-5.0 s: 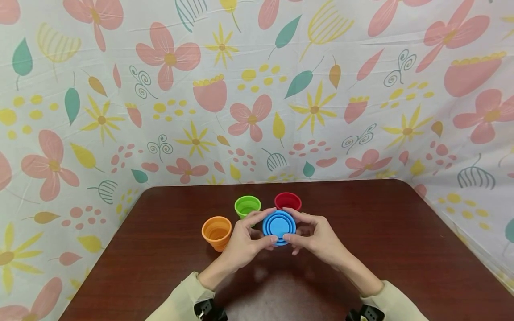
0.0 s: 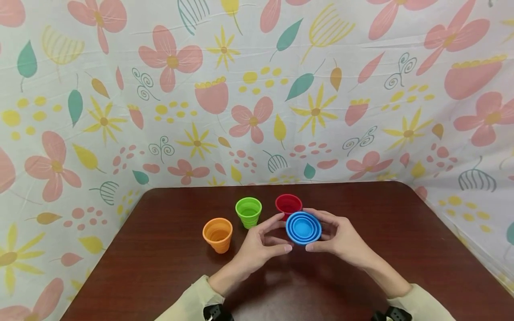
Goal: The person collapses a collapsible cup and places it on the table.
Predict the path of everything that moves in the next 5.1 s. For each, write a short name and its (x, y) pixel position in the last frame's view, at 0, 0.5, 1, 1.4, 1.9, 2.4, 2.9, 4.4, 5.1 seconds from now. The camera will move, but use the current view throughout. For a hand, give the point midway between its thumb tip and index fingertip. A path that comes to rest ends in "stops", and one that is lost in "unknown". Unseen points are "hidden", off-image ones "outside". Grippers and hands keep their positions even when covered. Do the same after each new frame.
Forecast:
blue collapsible cup: (304, 228) (321, 229) (330, 232) (340, 234) (344, 236) (343, 236) (343, 237) stops
left hand: (298, 229) (309, 237) (321, 239) (328, 238) (329, 239) (331, 238) (332, 239) (303, 242) (288, 243)
right hand: (313, 228) (330, 227) (339, 229) (349, 232) (353, 234) (353, 234) (354, 235) (326, 242) (319, 243)

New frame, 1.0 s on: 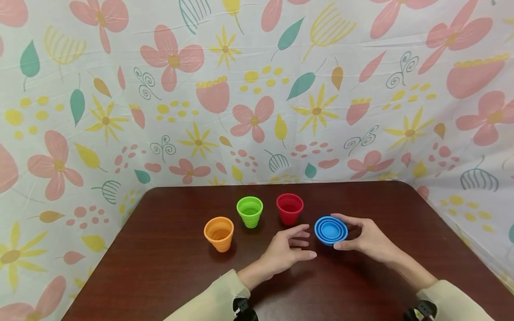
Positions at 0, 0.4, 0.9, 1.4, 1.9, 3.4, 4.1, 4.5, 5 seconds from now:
blue collapsible cup: (331, 231) (341, 233) (345, 235) (344, 235) (344, 236) stops
left hand: (322, 239) (329, 238) (330, 239) (332, 238) (333, 238) (304, 241) (289, 243) (286, 231) (290, 216)
right hand: (340, 229) (350, 231) (354, 234) (354, 234) (355, 234) (327, 242) (320, 242) (318, 237) (315, 217)

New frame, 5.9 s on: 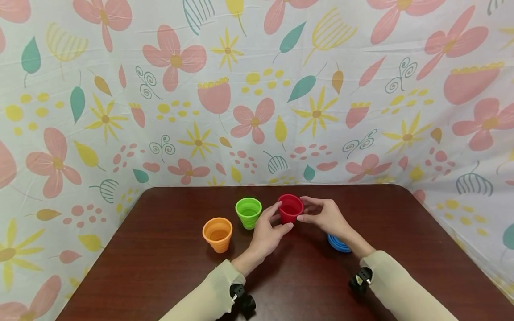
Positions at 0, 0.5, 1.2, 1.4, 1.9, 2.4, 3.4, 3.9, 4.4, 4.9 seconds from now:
red collapsible cup: (291, 209) (294, 214) (296, 217) (297, 217) (297, 217) (300, 220) (284, 231) (280, 235) (279, 241) (278, 244)
left hand: (295, 212) (296, 213) (298, 213) (299, 213) (301, 212) (302, 215) (286, 226) (282, 230) stops
right hand: (308, 208) (310, 211) (312, 212) (313, 213) (312, 213) (314, 216) (299, 227) (295, 231) stops

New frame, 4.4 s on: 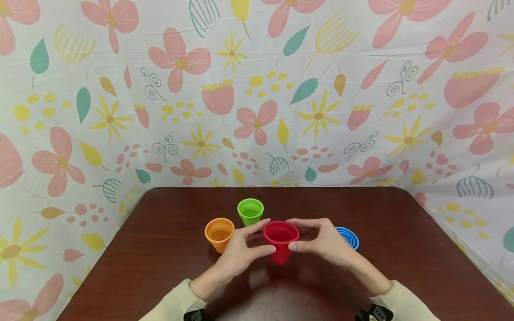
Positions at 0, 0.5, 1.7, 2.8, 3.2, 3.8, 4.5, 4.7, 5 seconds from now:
right hand: (296, 233) (296, 233) (300, 228) (300, 223) (298, 226) stops

